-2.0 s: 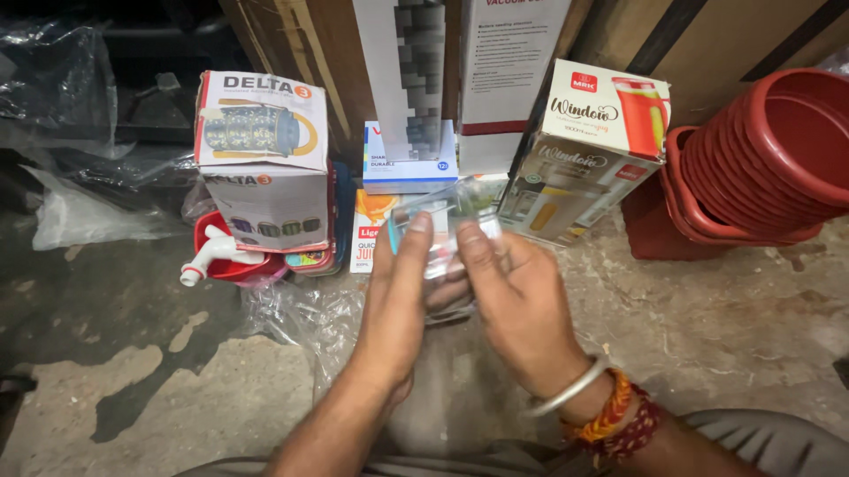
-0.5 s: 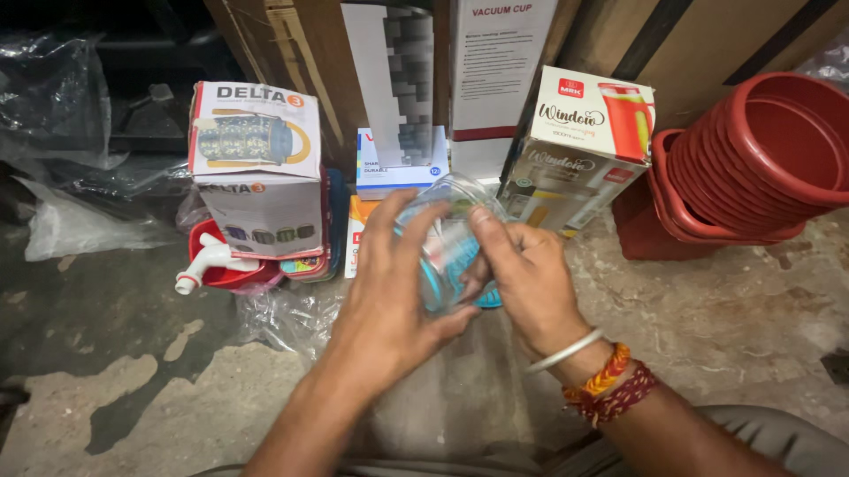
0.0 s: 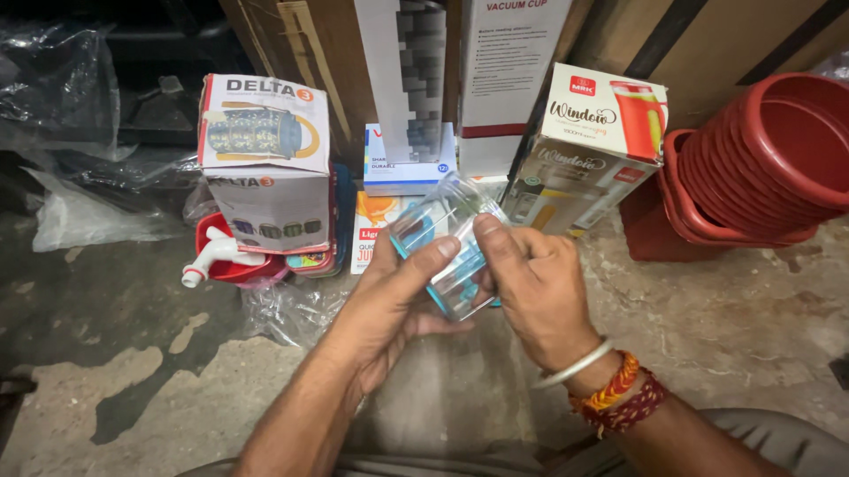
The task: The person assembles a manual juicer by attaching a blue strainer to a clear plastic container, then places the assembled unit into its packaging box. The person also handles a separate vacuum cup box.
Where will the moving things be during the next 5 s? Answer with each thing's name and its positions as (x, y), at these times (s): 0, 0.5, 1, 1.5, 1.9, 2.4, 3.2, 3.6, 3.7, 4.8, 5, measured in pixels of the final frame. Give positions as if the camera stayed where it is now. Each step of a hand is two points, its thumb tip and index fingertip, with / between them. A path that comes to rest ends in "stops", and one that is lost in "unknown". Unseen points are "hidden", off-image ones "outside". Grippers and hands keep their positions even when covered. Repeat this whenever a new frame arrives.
clear plastic juicer container with blue base: (451, 246) (463, 240) (454, 259) (456, 259) (458, 256) (411, 240) (407, 236) (405, 231) (403, 230) (401, 243) (401, 243)
blue juicer strainer: (486, 289) (486, 289) (486, 289) (486, 289) (486, 289) (478, 274) (474, 264) (472, 262) (478, 252) (387, 210) (386, 219)
left hand: (447, 245)/(431, 218) (494, 312)/(430, 198) (475, 276)/(435, 191) (462, 290)/(442, 194) (432, 243)/(432, 197) (391, 231)/(389, 211) (353, 223)/(363, 222) (348, 212)/(341, 215) (347, 203)/(331, 199) (355, 202)/(353, 193) (357, 208)/(340, 201)
right hand: (485, 222)/(482, 274) (507, 206)/(498, 262) (518, 190)/(528, 251) (523, 189)/(534, 239) (518, 192)/(508, 236) (434, 286)/(423, 260) (488, 295)/(470, 257) (502, 270)/(481, 244) (501, 265)/(491, 234) (484, 188)/(455, 194) (458, 218)/(452, 204)

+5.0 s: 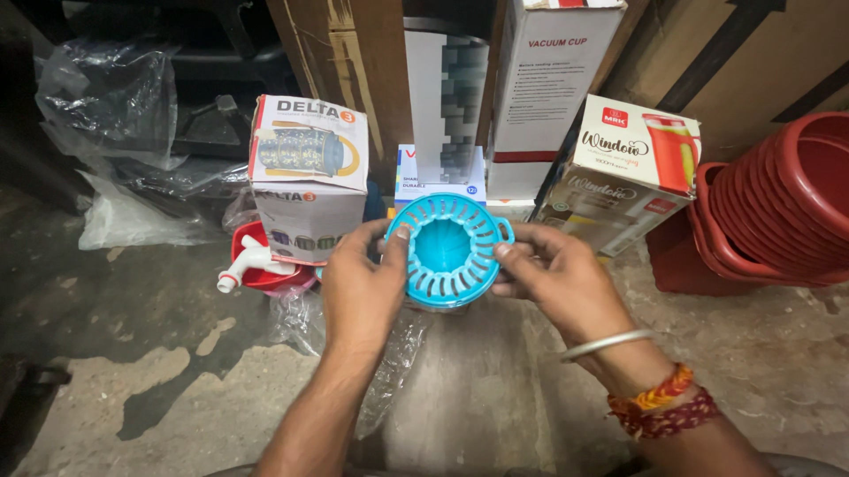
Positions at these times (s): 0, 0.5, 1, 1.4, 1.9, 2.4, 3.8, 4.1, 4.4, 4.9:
clear plastic juicer container with blue base: (442, 268) (442, 270) (440, 272) (446, 267) (462, 266) (489, 264) (477, 258) (473, 260) stops
blue juicer strainer: (444, 249) (445, 251) (441, 254) (449, 251) (468, 253) (516, 237) (490, 228) (463, 223) (464, 233) (470, 239)
left hand: (403, 232)/(385, 224) (408, 232)/(388, 223) (406, 237)/(388, 229) (415, 238)/(390, 223) (429, 249)/(408, 233) (442, 246)/(450, 250) (472, 283)/(451, 250) (424, 239)/(433, 253) (438, 251)/(415, 208) (446, 260)/(418, 218)
right hand: (501, 248)/(493, 233) (495, 253)/(492, 238) (486, 253)/(474, 257) (492, 248)/(469, 252) (494, 248)/(494, 226) (522, 250)/(524, 229) (502, 277)/(503, 216) (504, 281)/(503, 211) (498, 288)/(500, 211) (500, 266)/(491, 223)

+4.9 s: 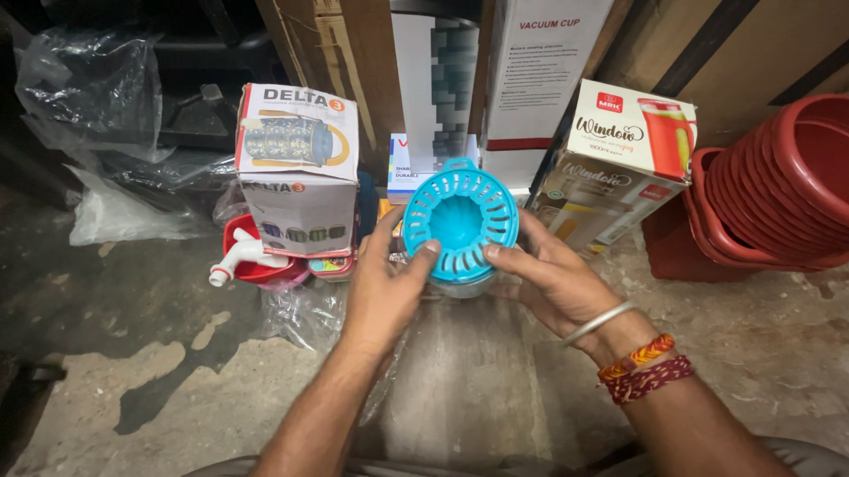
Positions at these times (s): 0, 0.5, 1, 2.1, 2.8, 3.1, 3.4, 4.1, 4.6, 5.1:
clear plastic juicer container with blue base: (460, 252) (469, 260) (475, 261) (498, 246) (490, 224) (497, 246) (481, 261) (467, 297) (483, 303) (475, 291)
blue juicer strainer: (459, 224) (471, 246) (483, 244) (516, 219) (540, 201) (513, 226) (489, 246) (467, 296) (479, 272) (489, 258)
clear plastic bag: (312, 325) (312, 325) (312, 325) (303, 314) (441, 315) (427, 313) (427, 305) (300, 249) (343, 194) (388, 143)
left hand: (435, 246)/(407, 204) (448, 257)/(418, 217) (458, 258)/(429, 215) (382, 291)/(379, 293) (421, 247)/(415, 220) (424, 259)/(423, 216) (433, 278)/(422, 222) (447, 274)/(463, 189) (423, 236)/(393, 214) (415, 227)/(420, 211)
right hand: (489, 250)/(481, 208) (512, 219)/(494, 212) (495, 243)/(484, 215) (527, 226)/(519, 211) (546, 209)/(526, 173) (529, 233)/(514, 180) (507, 252)/(507, 187) (473, 301)/(475, 201) (499, 269)/(486, 232) (504, 256)/(485, 228)

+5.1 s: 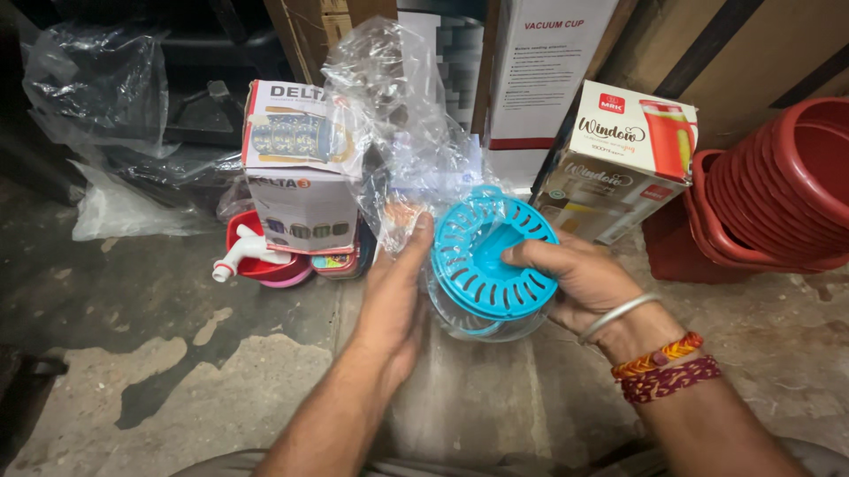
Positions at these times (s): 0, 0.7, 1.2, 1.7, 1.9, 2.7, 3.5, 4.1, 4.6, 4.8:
blue juicer strainer: (495, 256) (491, 258) (475, 228) (476, 229) (471, 242) (485, 270) (492, 279) (493, 271) (476, 276) (476, 279)
clear plastic bag: (398, 139) (412, 154) (396, 147) (392, 145) (389, 142) (385, 134) (396, 144) (391, 145) (366, 140) (370, 141)
left hand: (422, 224)/(426, 208) (429, 252)/(423, 217) (430, 248)/(415, 214) (423, 248)/(430, 228) (419, 243)/(421, 212) (429, 252)/(425, 213) (417, 244)/(411, 215) (414, 247)/(432, 240) (398, 237)/(433, 234) (408, 234)/(439, 229)
right hand: (510, 254)/(491, 226) (502, 256)/(486, 245) (505, 238)/(483, 226) (501, 266)/(493, 231) (493, 268)/(479, 227) (508, 251)/(491, 214) (509, 257)/(503, 210) (506, 250)/(496, 205) (511, 232)/(483, 215) (512, 241)/(494, 209)

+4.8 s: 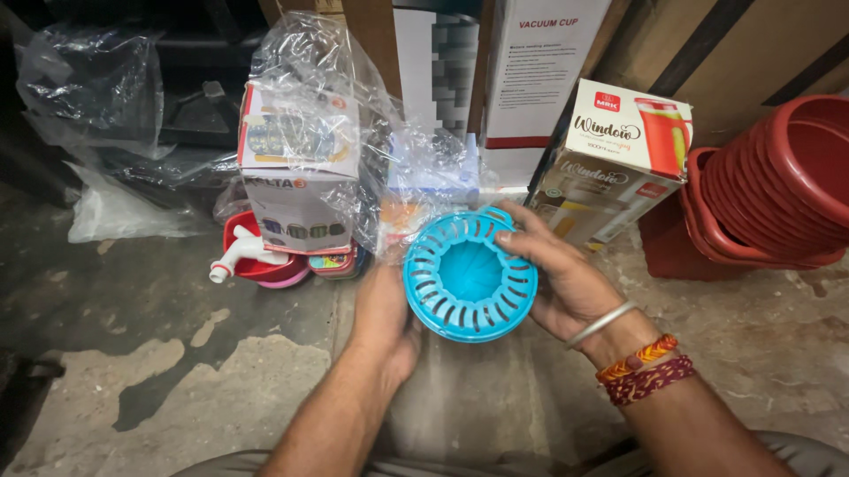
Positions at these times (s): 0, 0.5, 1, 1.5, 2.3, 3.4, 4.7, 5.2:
clear plastic juicer container with blue base: (470, 284) (467, 297) (480, 277) (481, 266) (490, 262) (491, 269) (484, 242) (483, 227)
blue juicer strainer: (471, 276) (467, 292) (486, 262) (488, 235) (502, 230) (501, 228) (496, 198) (481, 182)
clear plastic bag: (365, 139) (384, 137) (393, 148) (410, 148) (416, 147) (416, 157) (430, 179) (441, 195)
left hand: (403, 232)/(434, 227) (428, 261)/(435, 243) (421, 278)/(419, 283) (435, 294)/(427, 298) (439, 256)/(442, 266) (487, 279)/(466, 272) (487, 294)/(494, 280) (451, 243)/(451, 242)
right hand: (506, 237)/(488, 207) (499, 256)/(487, 210) (520, 233)/(489, 211) (523, 215)/(506, 206) (537, 208)/(513, 207) (526, 210)/(496, 213) (574, 179)/(516, 208) (530, 227)/(526, 226)

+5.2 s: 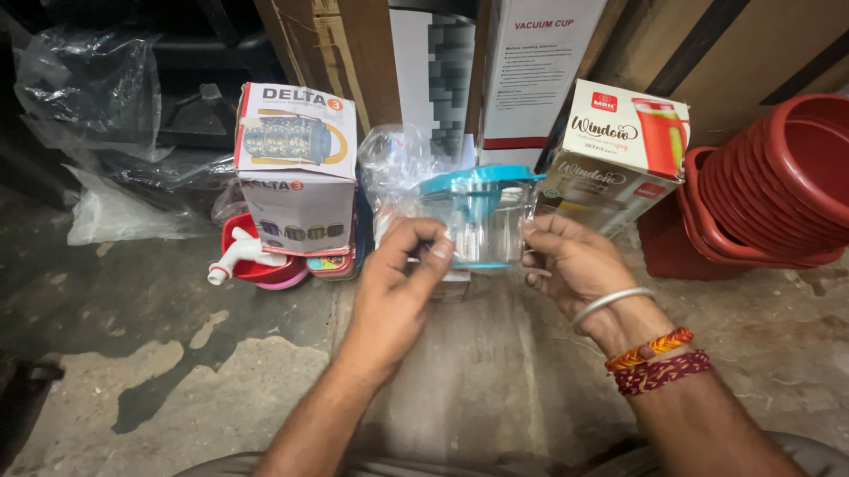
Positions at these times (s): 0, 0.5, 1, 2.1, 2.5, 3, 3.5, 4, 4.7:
clear plastic juicer container with blue base: (480, 231) (468, 233) (468, 267) (465, 278) (471, 277) (467, 264) (475, 252) (484, 251) (499, 245)
blue juicer strainer: (478, 186) (460, 180) (456, 229) (448, 240) (446, 234) (445, 227) (442, 240) (463, 244) (510, 209)
clear plastic bag: (438, 199) (473, 201) (475, 211) (461, 250) (464, 248) (458, 253) (473, 243) (497, 235) (510, 235)
left hand: (447, 247)/(448, 246) (393, 211)/(401, 208) (444, 230)/(443, 220) (462, 257)/(426, 189) (478, 275)/(467, 204) (422, 231)/(425, 217) (477, 258)/(480, 255) (461, 250)/(464, 236) (405, 261)/(391, 256)
right hand: (527, 230)/(523, 229) (573, 184)/(571, 185) (542, 199)/(534, 194) (482, 232)/(477, 219) (485, 234)/(470, 241) (504, 228)/(512, 232) (470, 316)/(499, 198) (474, 253)/(494, 195) (548, 204)/(515, 197)

